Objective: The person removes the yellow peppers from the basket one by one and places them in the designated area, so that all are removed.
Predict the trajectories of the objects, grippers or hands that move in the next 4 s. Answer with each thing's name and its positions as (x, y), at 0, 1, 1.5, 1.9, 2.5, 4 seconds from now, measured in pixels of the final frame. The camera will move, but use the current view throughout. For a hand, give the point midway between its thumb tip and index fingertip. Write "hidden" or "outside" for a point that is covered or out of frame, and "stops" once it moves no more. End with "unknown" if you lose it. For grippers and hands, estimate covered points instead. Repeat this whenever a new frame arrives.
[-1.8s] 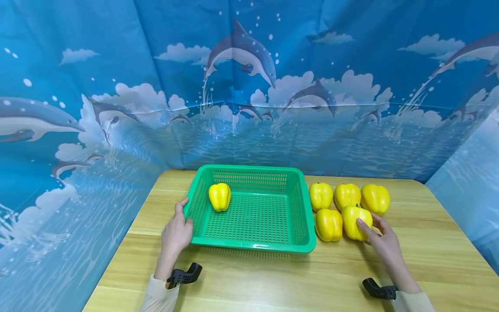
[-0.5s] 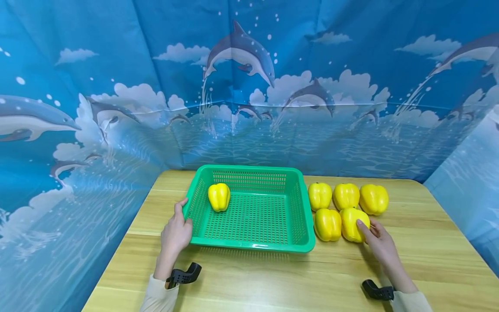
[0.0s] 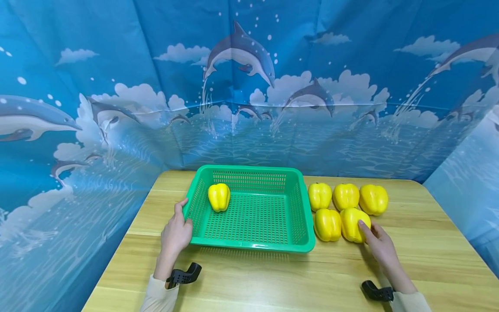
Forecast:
right hand: (373, 222) (376, 222) (385, 220) (384, 211) (357, 203) (270, 188)

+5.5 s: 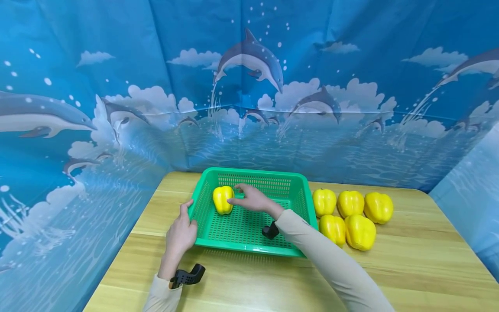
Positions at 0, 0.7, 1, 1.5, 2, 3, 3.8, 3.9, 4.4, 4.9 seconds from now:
yellow bell pepper: (223, 199) (223, 199) (222, 199) (222, 199) (224, 200) (229, 197) (235, 185) (237, 184) (248, 184) (268, 181)
right hand: (239, 194) (234, 194) (232, 195) (231, 194) (232, 195) (237, 192) (244, 180) (245, 179) (256, 179) (277, 177)

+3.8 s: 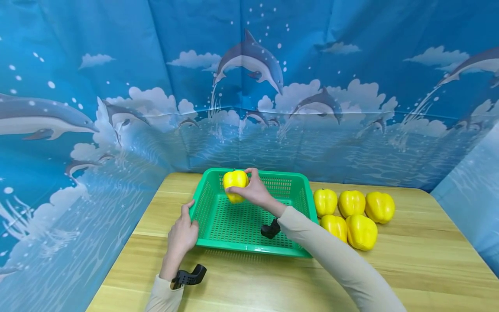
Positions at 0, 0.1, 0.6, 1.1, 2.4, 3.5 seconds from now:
yellow bell pepper: (235, 185) (238, 185) (248, 185) (268, 182) (370, 198) hidden
right hand: (244, 181) (246, 180) (256, 180) (278, 178) (381, 191) unknown

